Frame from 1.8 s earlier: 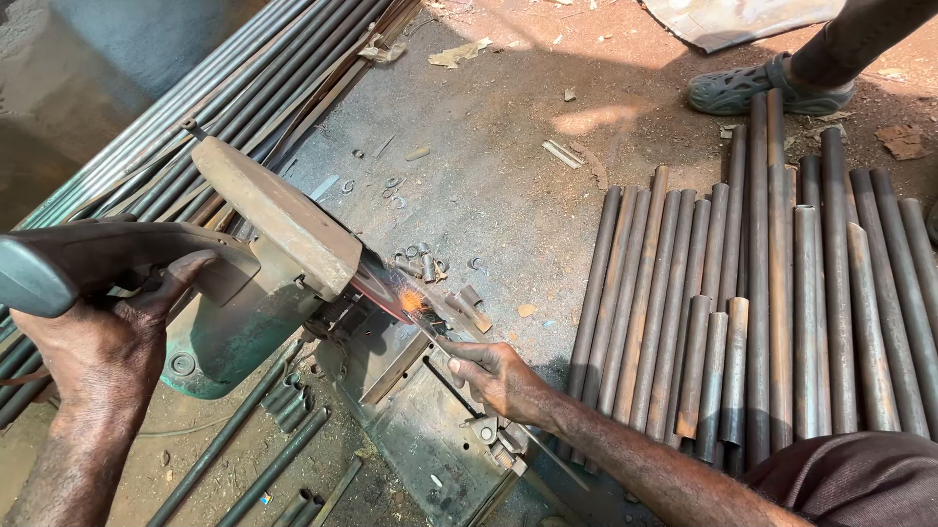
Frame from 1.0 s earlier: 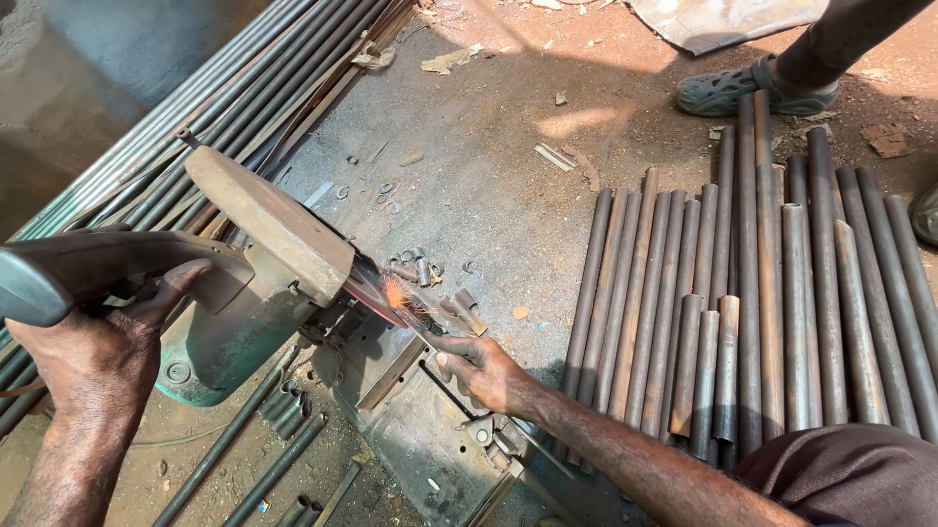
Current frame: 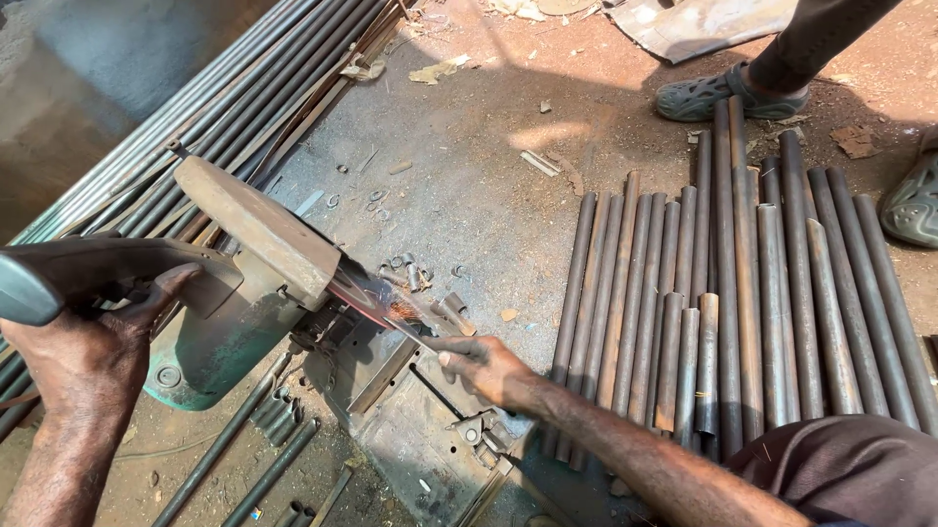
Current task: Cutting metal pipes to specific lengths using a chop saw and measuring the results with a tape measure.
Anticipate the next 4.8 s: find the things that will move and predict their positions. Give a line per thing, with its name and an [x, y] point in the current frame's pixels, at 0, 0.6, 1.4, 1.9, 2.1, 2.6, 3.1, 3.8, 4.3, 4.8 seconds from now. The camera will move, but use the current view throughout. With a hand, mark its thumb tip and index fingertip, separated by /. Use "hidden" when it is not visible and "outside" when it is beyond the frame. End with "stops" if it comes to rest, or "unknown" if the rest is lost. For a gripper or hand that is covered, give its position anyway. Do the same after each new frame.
flat metal strip: [481, 384] [500, 386] [479, 403] [477, 395] [482, 407] [475, 401] [493, 381] [484, 369] [503, 325] [509, 261]
left hand: [190, 260]/[162, 254] [201, 266]/[170, 252] [195, 262]/[153, 248] [201, 262]/[150, 241] [185, 263]/[152, 259] [184, 265]/[134, 250] [195, 268]/[151, 255] [189, 273]/[142, 258] [199, 268]/[165, 260] [199, 272]/[184, 259]
right hand: [445, 362]/[428, 347] [466, 344]/[458, 343] [430, 367]/[428, 344] [429, 364]/[426, 341] [438, 383]/[434, 356] [429, 369]/[423, 347] [463, 342]/[457, 337] [457, 353]/[448, 343] [453, 319]/[439, 313] [444, 289]/[440, 281]

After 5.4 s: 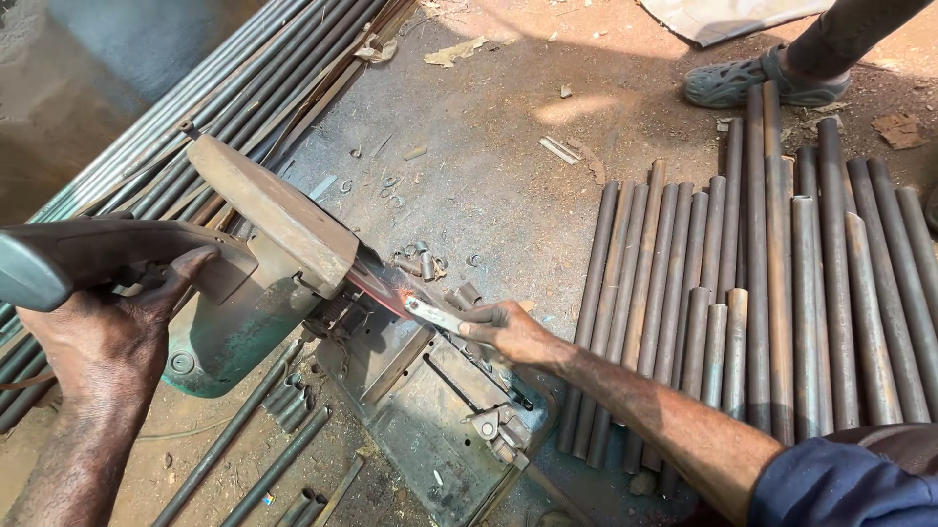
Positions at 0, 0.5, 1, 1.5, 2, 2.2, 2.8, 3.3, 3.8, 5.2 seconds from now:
green chop saw: [276, 281] [281, 280] [285, 279] [268, 286] [243, 322] [241, 329] [263, 330] [245, 316] [174, 361] [217, 310]
flat metal strip: [506, 341] [517, 313] [531, 256] [514, 312] [486, 377] [488, 381] [496, 367] [539, 344] [550, 279] [692, 104]
left hand: [199, 258]/[153, 246] [199, 255]/[152, 239] [194, 257]/[164, 248] [193, 264]/[157, 255] [200, 263]/[156, 250] [197, 263]/[145, 247] [188, 261]/[159, 259] [186, 260]/[143, 250] [192, 268]/[87, 248] [213, 274]/[160, 261]
right hand: [465, 332]/[453, 331] [465, 318]/[455, 297] [468, 295]/[455, 273] [467, 316]/[455, 299] [456, 369]/[452, 345] [451, 373]/[443, 345] [470, 367]/[448, 338] [506, 346]/[505, 346] [507, 277]/[512, 259] [686, 16]/[675, 9]

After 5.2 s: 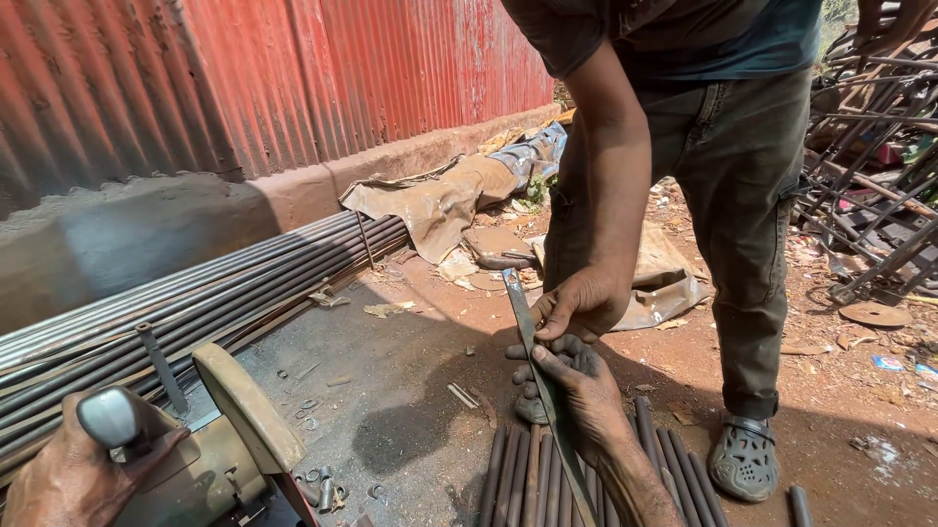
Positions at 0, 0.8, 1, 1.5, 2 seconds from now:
green chop saw: [220, 465] [217, 479] [208, 489] [183, 513] [183, 513]
left hand: [175, 441]/[133, 420] [208, 418]/[123, 356] unknown
right hand: [541, 349]/[538, 342] [560, 341]/[562, 339] [558, 312]/[557, 314] [470, 383]/[484, 378] [253, 520]/[279, 497]

